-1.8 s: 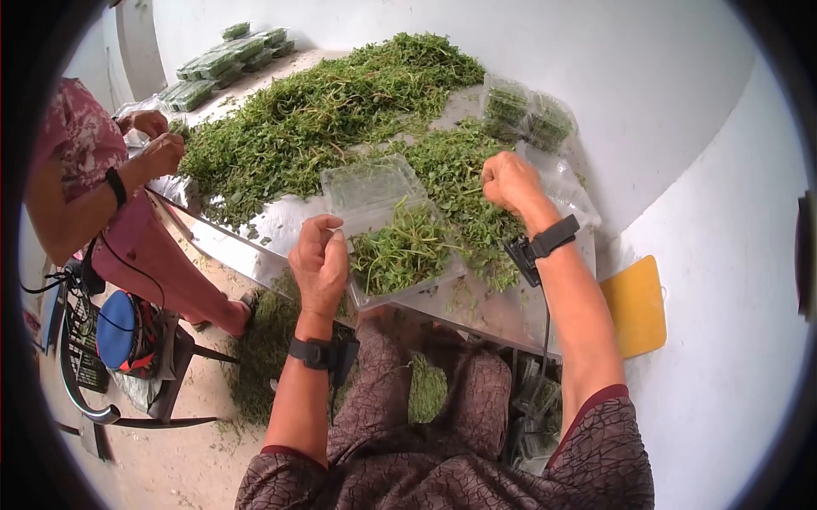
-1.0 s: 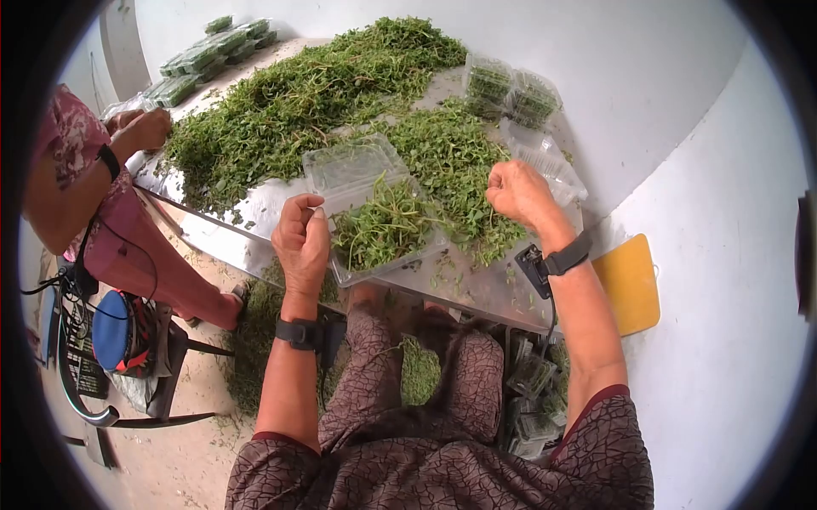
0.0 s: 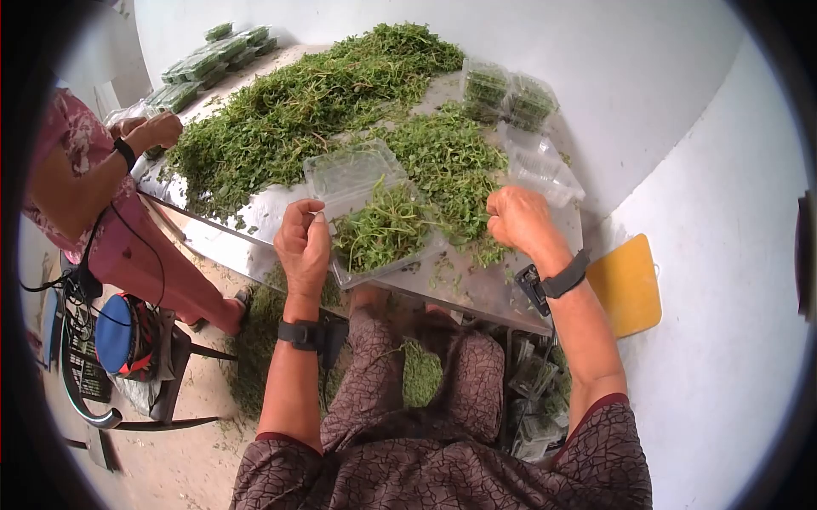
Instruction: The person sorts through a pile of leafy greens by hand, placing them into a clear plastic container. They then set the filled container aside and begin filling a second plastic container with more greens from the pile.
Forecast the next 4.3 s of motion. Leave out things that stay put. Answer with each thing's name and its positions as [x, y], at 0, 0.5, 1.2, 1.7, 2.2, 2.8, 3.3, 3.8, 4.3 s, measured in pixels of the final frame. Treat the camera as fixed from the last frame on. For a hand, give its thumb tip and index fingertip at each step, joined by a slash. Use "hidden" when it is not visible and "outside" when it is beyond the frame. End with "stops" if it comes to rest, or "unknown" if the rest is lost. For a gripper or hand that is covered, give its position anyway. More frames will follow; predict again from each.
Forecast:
clear plastic clamshell container: [370, 212] [370, 212] [371, 211] [381, 213] [383, 212] [378, 214] [384, 207] [380, 206] [377, 191]
left hand: [317, 217]/[319, 206] [316, 217]/[318, 206] [315, 210]/[323, 201] [422, 289]/[400, 220] [392, 277]/[361, 235] [378, 294]/[364, 249] [409, 275]/[398, 234] [411, 264]/[395, 236] [426, 253]/[421, 213]
right hand: [503, 223]/[508, 223] [453, 175]/[453, 174] [440, 259]/[444, 222] [437, 266]/[441, 231] [437, 268]/[440, 236] [435, 268]/[438, 234] [434, 273]/[438, 235] [431, 276]/[440, 227] [431, 276]/[441, 226]

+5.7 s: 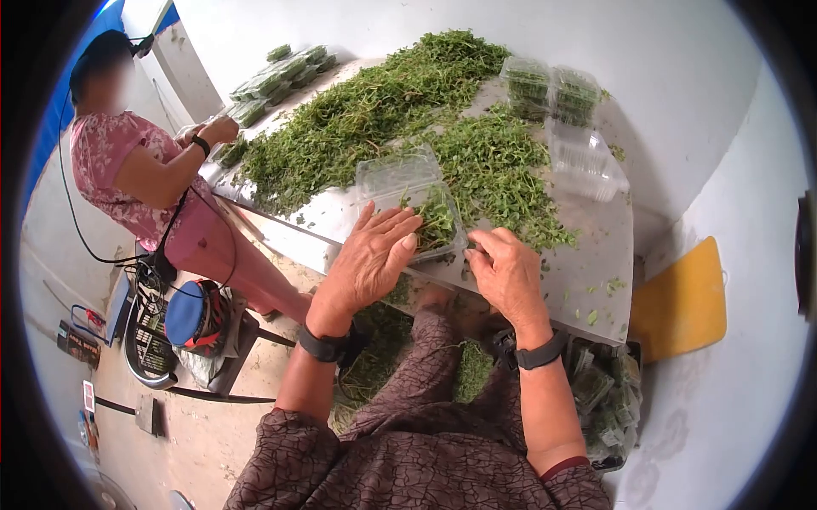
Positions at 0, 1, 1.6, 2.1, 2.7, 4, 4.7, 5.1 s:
left hand: [412, 236]/[415, 215] [399, 224]/[401, 228] [405, 225]/[409, 209] [346, 198]/[350, 187] [335, 197]/[339, 191] [341, 194]/[344, 199] stops
right hand: [472, 253]/[473, 237] [474, 252]/[474, 241] [475, 250]/[473, 241] [480, 240]/[479, 230] [499, 139]/[508, 121] [512, 185]/[514, 172] [430, 189]/[425, 181] [470, 176]/[464, 153]

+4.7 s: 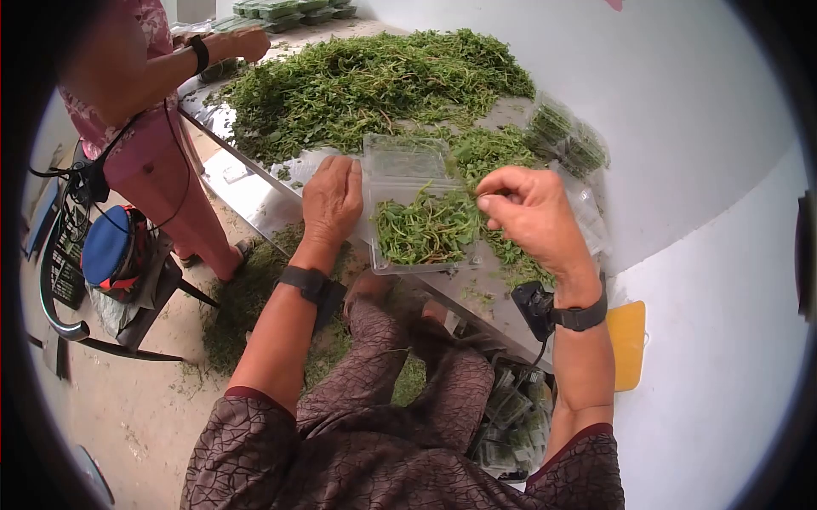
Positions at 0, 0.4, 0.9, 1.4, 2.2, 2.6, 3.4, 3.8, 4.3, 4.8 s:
long-stemmed green sprig: hidden hidden hidden hidden [542, 209] [492, 177] [444, 247] stops
right hand: [483, 206]/[475, 193] [506, 201]/[503, 175] [512, 189]/[509, 166] [533, 187]/[527, 175] [550, 212]/[544, 203] [510, 175]/[503, 163] [531, 268]/[538, 248] [545, 234]/[549, 220] [553, 238]/[547, 224] [571, 246]/[562, 235]

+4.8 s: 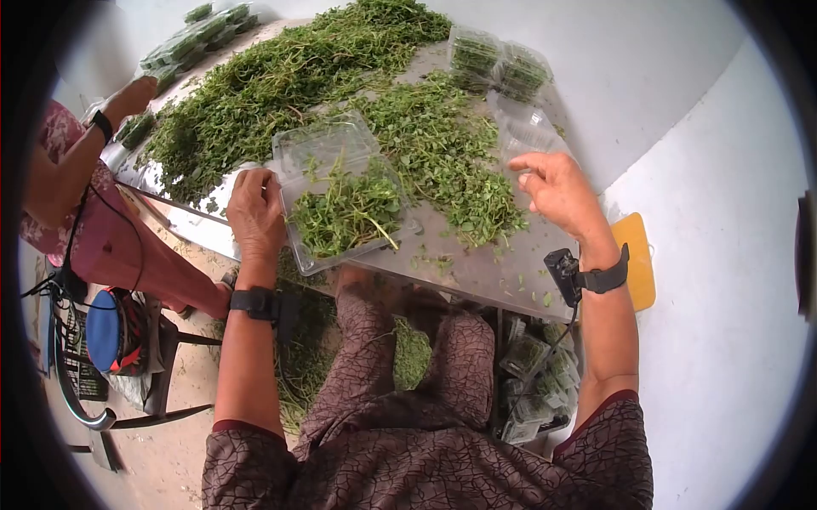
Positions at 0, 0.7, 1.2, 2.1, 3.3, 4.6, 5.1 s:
clump of loose leaf scraps: hidden hidden [488, 219] [488, 219] [489, 241] [480, 240] [480, 240]
right hand: [524, 176]/[513, 167] [529, 185]/[523, 179] [505, 224]/[516, 219] [528, 231]/[538, 229] [498, 222]/[485, 208] [518, 224]/[511, 214] [446, 190]/[438, 160]

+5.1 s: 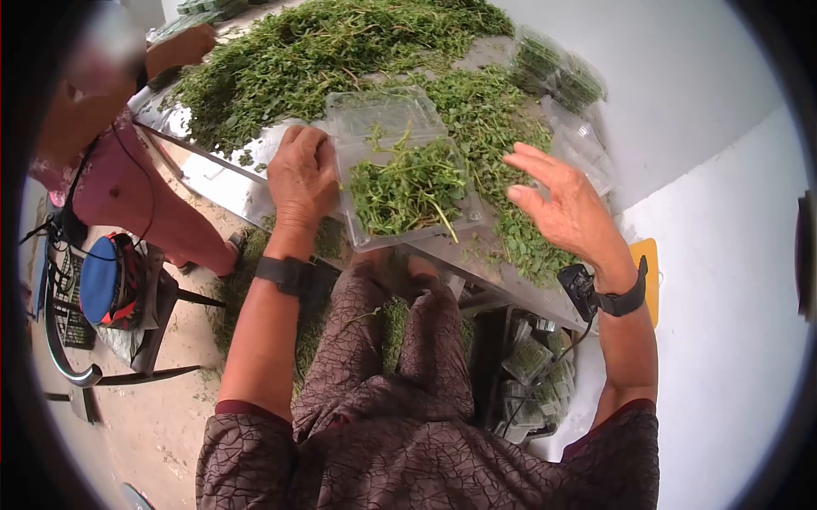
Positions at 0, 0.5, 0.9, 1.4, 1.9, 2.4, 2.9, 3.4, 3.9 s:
clump of loose leaf scraps: [530, 245] [526, 274] [498, 326] hidden hidden hidden hidden hidden hidden
clump of loose leaf scraps: hidden [506, 178] [506, 178] [498, 177] [502, 265] [507, 323] hidden hidden hidden
small pile of leafy greens: [489, 125] [489, 125] [489, 125] [489, 125] [489, 125] [489, 125] [489, 125] [489, 125] [471, 135]
right hand: [514, 188]/[508, 156] [535, 296]/[522, 260] [524, 329]/[512, 301] [501, 176]/[508, 143] [528, 273]/[509, 245] [567, 283]/[560, 257] [527, 314]/[526, 275] [532, 218]/[528, 179] [434, 110]/[434, 76]

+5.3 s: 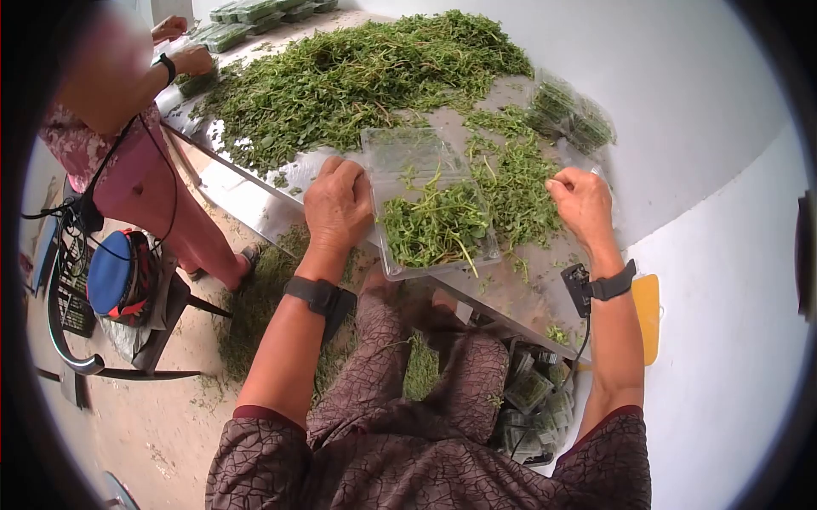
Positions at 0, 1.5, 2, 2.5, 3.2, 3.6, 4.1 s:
clear plastic clamshell container: [425, 203] [426, 199] [414, 188] [414, 191] [410, 190] [415, 189] [417, 185]
left hand: [360, 175]/[359, 178] [417, 223]/[430, 190] [396, 219]/[421, 205] [403, 218]/[417, 184] [360, 202]/[390, 175] [368, 218]/[396, 203] [426, 237]/[450, 220]
right hand: [552, 185]/[556, 190] [489, 264]/[489, 247] [479, 241]/[472, 233] [475, 245]/[468, 235] [475, 244]/[471, 226] [483, 250]/[480, 236] [481, 249]/[481, 222]

